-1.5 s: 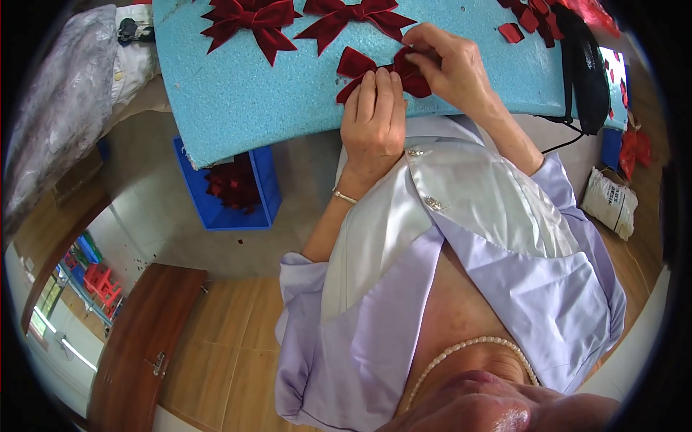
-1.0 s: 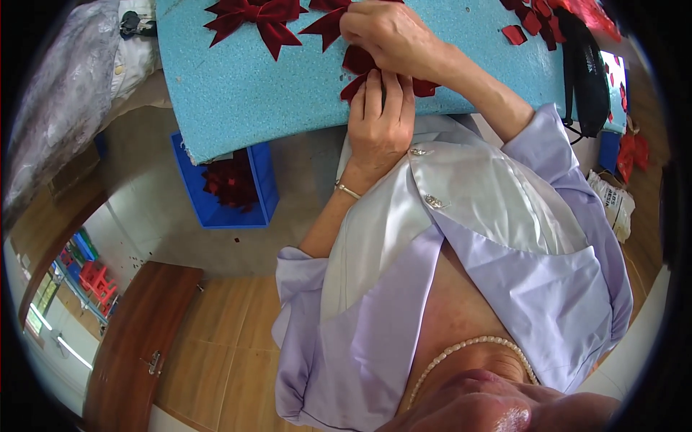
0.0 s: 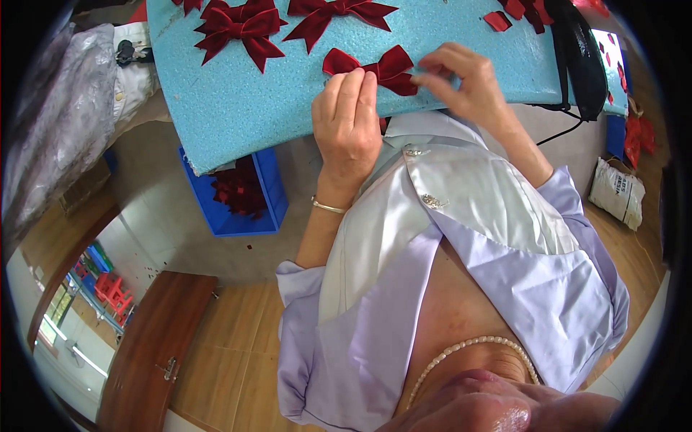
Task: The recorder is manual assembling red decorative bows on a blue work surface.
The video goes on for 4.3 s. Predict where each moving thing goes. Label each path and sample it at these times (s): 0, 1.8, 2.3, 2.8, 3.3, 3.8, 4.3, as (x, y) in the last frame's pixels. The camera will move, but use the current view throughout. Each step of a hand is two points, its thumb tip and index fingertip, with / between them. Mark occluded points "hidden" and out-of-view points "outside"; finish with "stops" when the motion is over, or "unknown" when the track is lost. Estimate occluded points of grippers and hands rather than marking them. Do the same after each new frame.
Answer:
left hand: (368, 96)/(368, 77) (372, 108)/(381, 87) (330, 93)/(332, 72) (317, 84)/(301, 68) (313, 72)/(308, 63) (356, 100)/(303, 58) (355, 119)/(328, 94)
right hand: (428, 72)/(425, 58) (437, 66)/(397, 40) (426, 92)/(401, 66) (418, 98)/(390, 73) (403, 108)/(373, 81) (405, 105)/(378, 83) (426, 75)/(409, 53)

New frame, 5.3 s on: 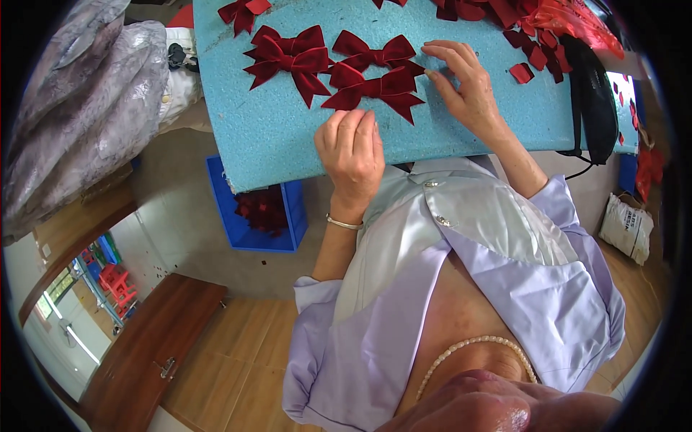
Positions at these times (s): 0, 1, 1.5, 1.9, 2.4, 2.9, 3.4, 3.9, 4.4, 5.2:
red velvet bow: (373, 87) (377, 90) (382, 97) (374, 106) (326, 117) (317, 119) (299, 116) stops
red velvet bow: (376, 56) (376, 56) (376, 56) (376, 56) (384, 69) (369, 84) (384, 79) (361, 69) stops
long red ribbon strip: hidden hidden hidden hidden hidden hidden (503, 8) (479, 42) (426, 94) (407, 115)
left hand: (374, 128)/(368, 111) (403, 124)/(389, 88) (374, 135)/(372, 127) (354, 139)/(352, 132) (351, 147)/(336, 133) (367, 132)/(341, 112) (422, 130)/(404, 100) (441, 104)/(423, 70) (422, 108)/(422, 97) (416, 121)/(424, 113)
right hand: (433, 73)/(426, 51) (422, 127)/(411, 112) (431, 102)/(417, 85) (404, 102)/(400, 90) (384, 79)/(373, 63) (398, 88)/(381, 67) outside (501, 43)/(495, 35) (454, 93)/(453, 79) (421, 120)/(400, 95)

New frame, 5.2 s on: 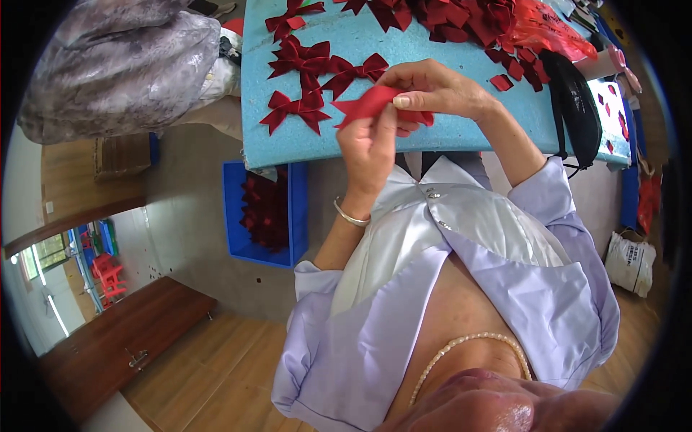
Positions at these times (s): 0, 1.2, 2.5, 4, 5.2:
long red ribbon strip: (384, 104) (377, 119) (394, 131) (394, 127) (412, 131)
left hand: (392, 107)/(401, 103) (365, 130)/(361, 117) (369, 123)/(359, 111) (378, 120)/(377, 119) (389, 127)/(386, 122)
right hand: (395, 105)/(380, 88) (386, 113)/(377, 104) (413, 129)/(405, 127) (404, 127)/(405, 120) (429, 136)/(427, 123)

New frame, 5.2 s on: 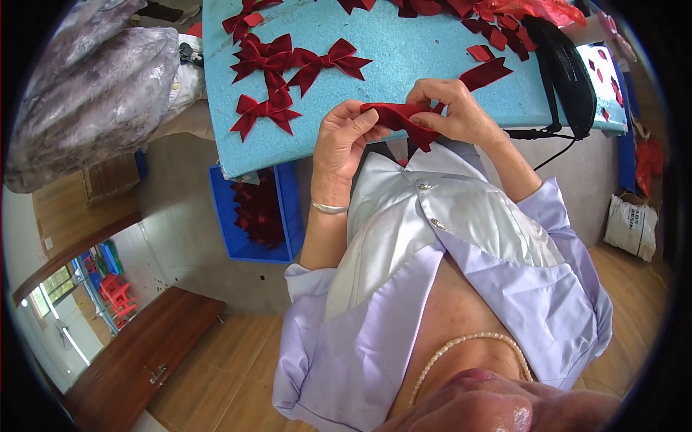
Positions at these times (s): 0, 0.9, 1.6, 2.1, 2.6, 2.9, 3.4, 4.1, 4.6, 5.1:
long red ribbon strip: (398, 116) (393, 115) (391, 117) (398, 114) (397, 112) (394, 112) (395, 113) (401, 122) (405, 125) (411, 126)
left hand: (372, 114)/(369, 109) (385, 117)/(382, 111) (380, 110)/(376, 106) (376, 108)/(372, 104) (376, 108)/(373, 105) (376, 107)/(374, 103) (379, 109)/(378, 105) (377, 108)/(376, 104) (385, 108)/(384, 103) (391, 109)/(389, 104)
right hand: (417, 119)/(414, 105) (406, 116)/(406, 106) (407, 117)/(417, 106) (418, 114)/(427, 110) (421, 107)/(428, 104) (413, 115)/(414, 108) (410, 117)/(408, 107) (418, 125)/(415, 136) (425, 107)/(415, 121) (432, 108)/(420, 127)

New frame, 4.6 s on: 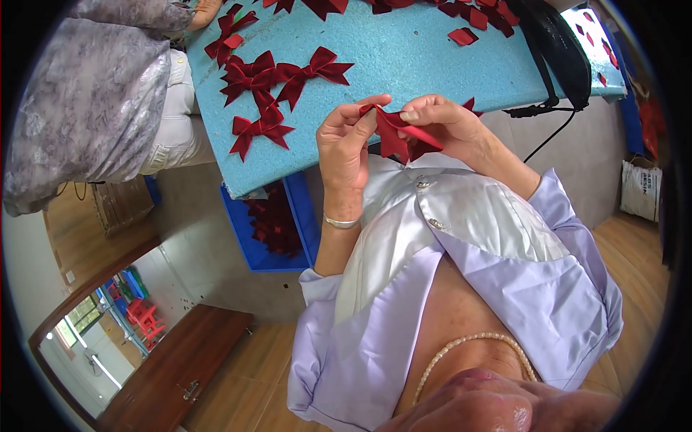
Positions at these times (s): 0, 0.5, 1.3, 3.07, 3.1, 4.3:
left hand: (371, 112)/(369, 108) (376, 113)/(373, 108) (386, 106)/(382, 99) (394, 110)/(391, 109) (394, 109)/(390, 108) (370, 108)/(369, 102)
right hand: (411, 104)/(405, 120) (418, 105)/(409, 126) (427, 127)/(415, 137) (406, 118)/(414, 126) (406, 119)/(414, 127) (420, 114)/(407, 86)

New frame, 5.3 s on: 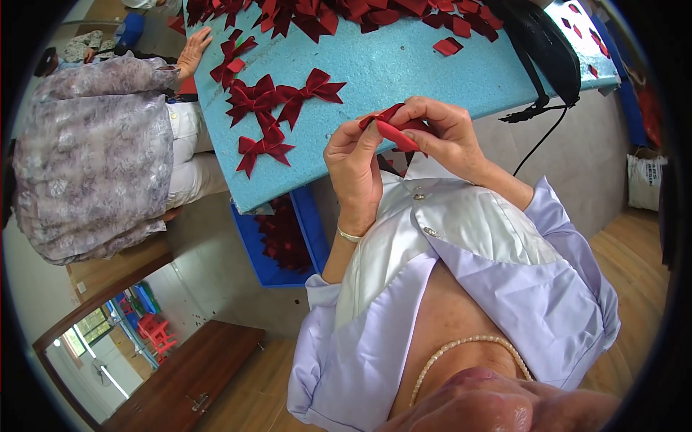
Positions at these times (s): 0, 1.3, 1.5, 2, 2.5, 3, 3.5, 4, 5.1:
long red ribbon strip: (393, 127) (407, 144) (413, 148) (414, 149) (416, 152) (407, 150) (403, 152) (393, 148) (392, 152)
left hand: (375, 129)/(371, 122) (389, 151)/(385, 144) (394, 156)/(389, 148) (398, 157)/(394, 151) (398, 154)/(395, 147) (399, 149)/(397, 140) (393, 146)/(394, 141) (378, 141)/(377, 133) (385, 145)/(384, 138)
right hand: (406, 134)/(397, 123) (428, 144)/(433, 142) (429, 142)/(433, 137) (428, 137)/(429, 139) (423, 146)/(426, 145) (420, 145)/(419, 141) (421, 147)/(421, 143) (406, 140)/(411, 136) (407, 147)/(408, 145)

